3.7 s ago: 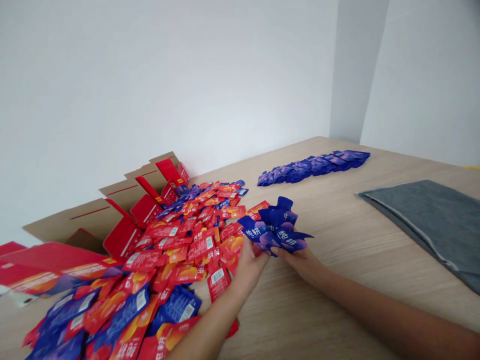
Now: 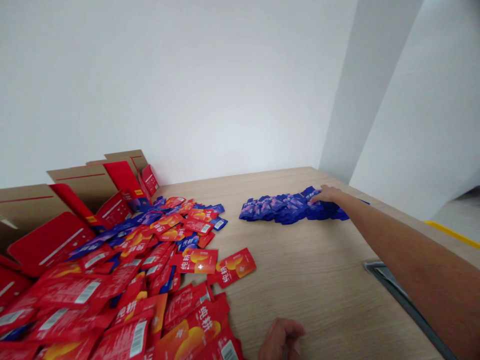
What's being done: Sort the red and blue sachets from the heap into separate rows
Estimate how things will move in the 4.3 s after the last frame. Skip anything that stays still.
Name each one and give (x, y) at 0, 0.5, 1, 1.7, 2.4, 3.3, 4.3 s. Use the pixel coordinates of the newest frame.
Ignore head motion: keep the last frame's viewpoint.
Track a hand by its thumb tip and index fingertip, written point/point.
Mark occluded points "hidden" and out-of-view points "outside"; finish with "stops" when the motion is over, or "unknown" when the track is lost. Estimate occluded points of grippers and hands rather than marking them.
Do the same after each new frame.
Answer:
bunch of blue sachets: hidden hidden hidden hidden hidden (164, 300) outside
right hand: (310, 201)/(317, 189) (306, 194)/(308, 190) (332, 201)/(325, 205) (260, 284)/(252, 274) (247, 301)/(239, 299) (248, 311)/(236, 309) (297, 255)/(286, 254)

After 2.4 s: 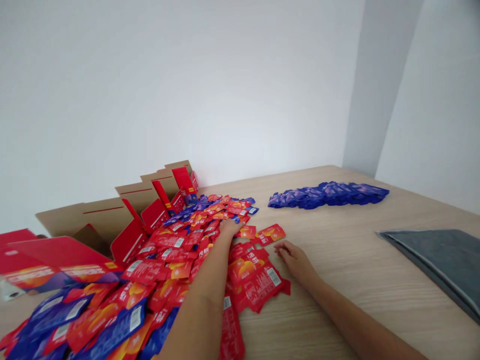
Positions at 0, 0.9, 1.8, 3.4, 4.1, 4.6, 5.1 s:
bunch of blue sachets: hidden (226, 246) (282, 286) (281, 274) (260, 260) (266, 251) (282, 275)
right hand: (280, 249)/(274, 249) (282, 254)/(273, 253) (318, 227)/(309, 227) (341, 205)/(335, 206) (262, 274)/(265, 268) (284, 253)/(275, 257) (282, 256)/(272, 253)

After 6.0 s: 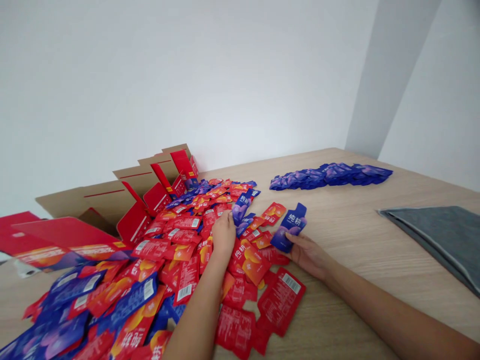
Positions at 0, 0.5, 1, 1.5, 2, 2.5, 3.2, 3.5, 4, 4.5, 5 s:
blue sachet: (241, 208) (281, 222) hidden hidden hidden hidden hidden hidden hidden hidden hidden
blue sachet: (245, 224) (245, 224) (245, 224) (245, 224) (247, 223) (253, 208) hidden hidden hidden hidden hidden
blue sachet: hidden hidden hidden hidden hidden hidden hidden (222, 238) (219, 225) (254, 209) (271, 226)
left hand: (231, 214)/(235, 217) (287, 239)/(287, 240) (252, 225)/(247, 225) (242, 233)/(232, 228) (244, 230)/(236, 229) (239, 212)/(244, 224) (251, 234)/(251, 240) (225, 258)/(224, 247) (220, 231)/(222, 234) (244, 212)/(240, 217) (269, 224)/(270, 227)
right hand: (284, 233)/(279, 228) (289, 228)/(287, 227) (287, 230)/(285, 226) (288, 231)/(285, 226) (286, 231)/(284, 227) (286, 230)/(282, 226) (295, 222)/(289, 220) (292, 224)/(287, 220) (293, 223)/(290, 220) (290, 226)/(285, 222) (287, 229)/(282, 220)

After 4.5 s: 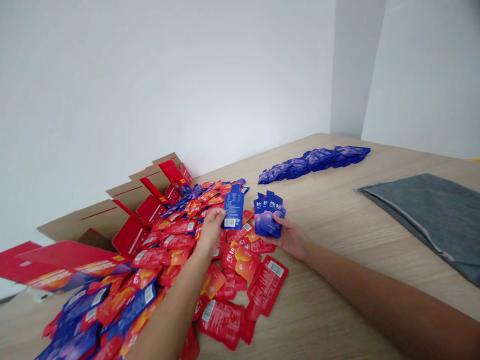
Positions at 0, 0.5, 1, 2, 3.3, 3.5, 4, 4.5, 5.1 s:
blue sachet: (234, 207) (251, 220) hidden hidden hidden hidden hidden hidden hidden
left hand: (226, 211)/(224, 216) (250, 218)/(252, 221) (265, 224)/(262, 218) (191, 233)/(191, 228) unknown

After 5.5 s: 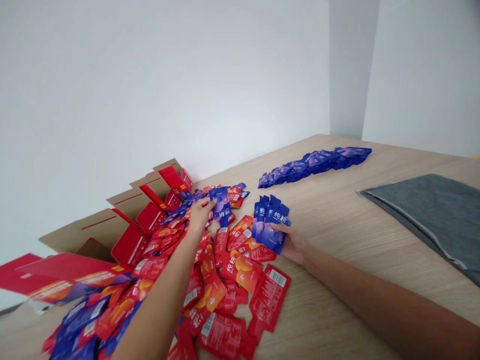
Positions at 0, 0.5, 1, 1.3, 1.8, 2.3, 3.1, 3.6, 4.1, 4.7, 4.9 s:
bunch of blue sachets: (270, 223) (273, 222) (271, 221) (268, 223) (300, 231) (305, 219) (299, 209) (311, 202) (303, 159) (303, 163) hidden
blue sachet: (221, 205) (248, 227) (250, 226) (251, 226) hidden hidden hidden hidden hidden hidden hidden
left hand: (216, 200)/(214, 208) (255, 234)/(252, 234) (255, 238)/(256, 237) (258, 241)/(252, 225) (303, 246)/(290, 223) (305, 226)/(300, 214) (289, 232)/(296, 231) (289, 233)/(296, 231) (291, 240)/(299, 236) stops
right hand: (269, 226)/(264, 222) (272, 223)/(264, 220) (272, 222)/(267, 221) (268, 225)/(265, 223) (299, 242)/(294, 218) (295, 218)/(296, 209) (313, 216)/(301, 201) (301, 202)/(301, 192) (291, 162)/(300, 152) (294, 156)/(301, 152) (294, 169)/(299, 168)

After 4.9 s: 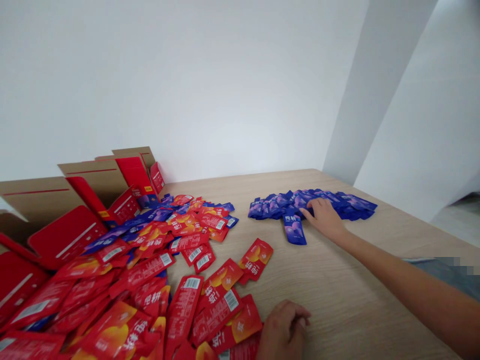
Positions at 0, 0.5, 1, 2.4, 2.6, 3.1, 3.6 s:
blue sachet: (294, 229) (299, 228) (297, 202) hidden hidden hidden hidden
left hand: (297, 324)/(310, 320) (298, 324)/(310, 321) (297, 325)/(310, 322) (245, 280)/(254, 278) (166, 254)/(172, 241) (174, 220)/(167, 217) (217, 273)/(214, 251)
right hand: (301, 208)/(306, 207) (299, 219)/(300, 216) (295, 196)/(296, 194) (273, 266)/(265, 258) (272, 268)/(263, 263) (266, 267)/(259, 267) (264, 268)/(258, 262)

